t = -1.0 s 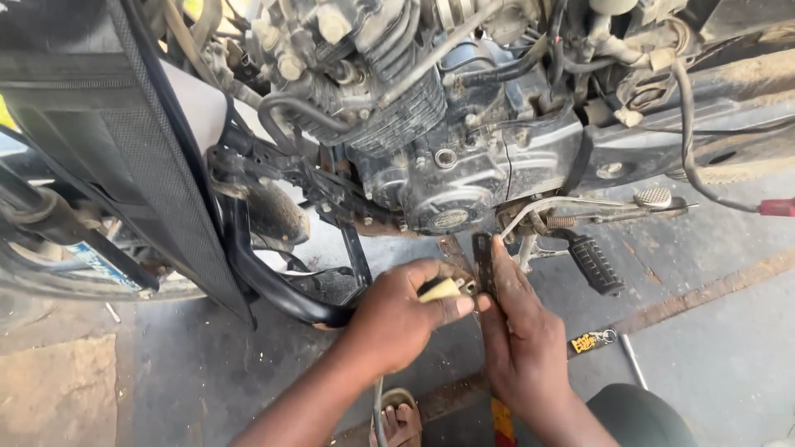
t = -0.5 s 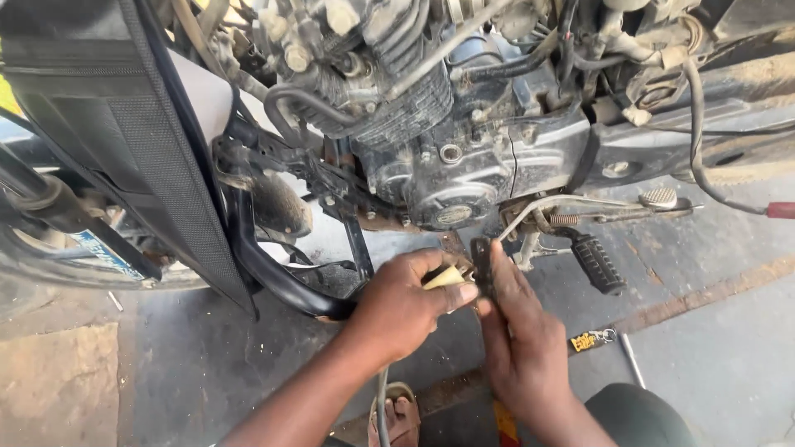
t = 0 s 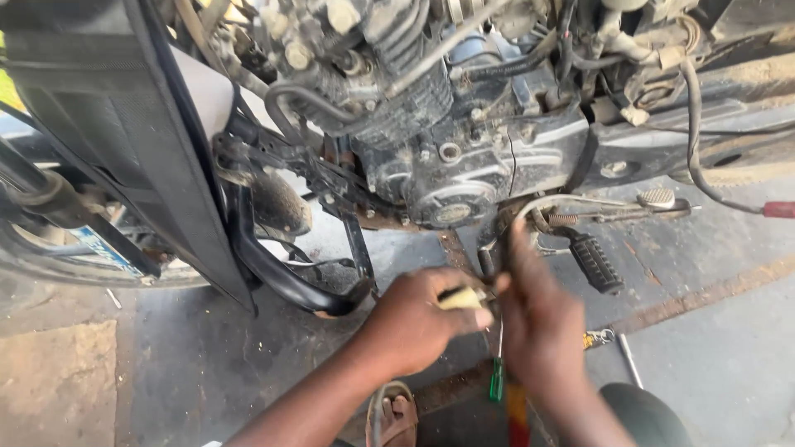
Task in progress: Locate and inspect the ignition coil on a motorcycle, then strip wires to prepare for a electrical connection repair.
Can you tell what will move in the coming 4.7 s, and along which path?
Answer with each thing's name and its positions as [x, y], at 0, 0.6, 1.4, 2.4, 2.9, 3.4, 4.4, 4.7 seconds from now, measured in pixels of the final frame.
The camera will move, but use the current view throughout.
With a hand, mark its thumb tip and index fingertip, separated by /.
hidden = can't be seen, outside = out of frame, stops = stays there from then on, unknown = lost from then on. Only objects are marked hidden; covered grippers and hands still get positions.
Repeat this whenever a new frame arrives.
cream ignition coil with grey lead: [460, 299] [462, 298] [461, 286] [472, 293] [489, 305] [449, 269] [435, 270] [434, 263]
hacksaw blade with orange end: [509, 317] [525, 320] [547, 349] [580, 347] [558, 338] [524, 332] [461, 320] [467, 328]
left hand: [488, 322]/[479, 306] [488, 308]/[485, 299] [477, 307]/[467, 274] [472, 315]/[481, 281] [480, 327]/[519, 288] [458, 268]/[468, 256] [421, 237]/[453, 255] [420, 227]/[453, 253]
right hand: [505, 277]/[524, 223] [520, 285]/[534, 234] [535, 289]/[551, 238] [579, 309]/[595, 246] [562, 291]/[540, 240] [609, 320]/[613, 270] [474, 342]/[455, 289] [481, 357]/[459, 293]

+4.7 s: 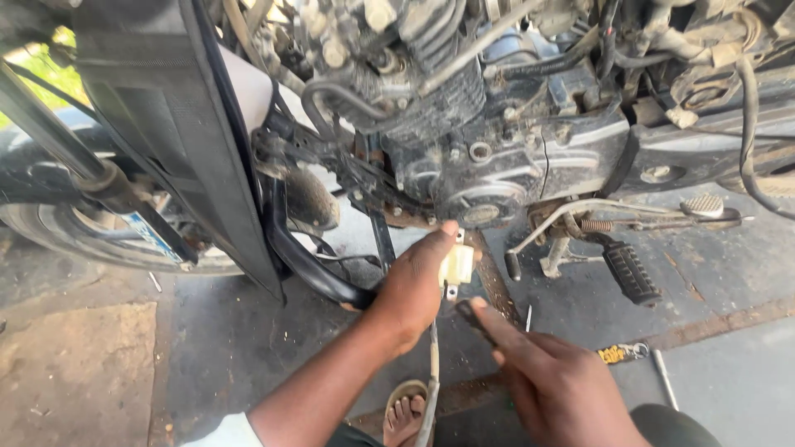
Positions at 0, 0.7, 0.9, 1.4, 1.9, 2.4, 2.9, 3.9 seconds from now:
cream ignition coil with grey lead: [457, 264] [453, 264] [452, 258] [448, 260] [443, 256] [443, 253] [446, 246] [425, 242]
hacksaw blade with orange end: [487, 333] [474, 313] [473, 310] [466, 313] [466, 335] [459, 317] [455, 320] [503, 338]
left hand: [444, 227]/[477, 256] [442, 229]/[475, 256] [436, 223]/[469, 247] [431, 226]/[463, 245] [425, 224]/[455, 235] [423, 230]/[452, 234] [430, 227]/[454, 226] [435, 226]/[446, 228]
right hand: [499, 363]/[480, 296] [481, 334]/[472, 283] [483, 334]/[477, 282] [469, 335]/[471, 284] [479, 360]/[468, 301] [453, 331]/[460, 279] [451, 335]/[447, 280] [489, 340]/[483, 293]

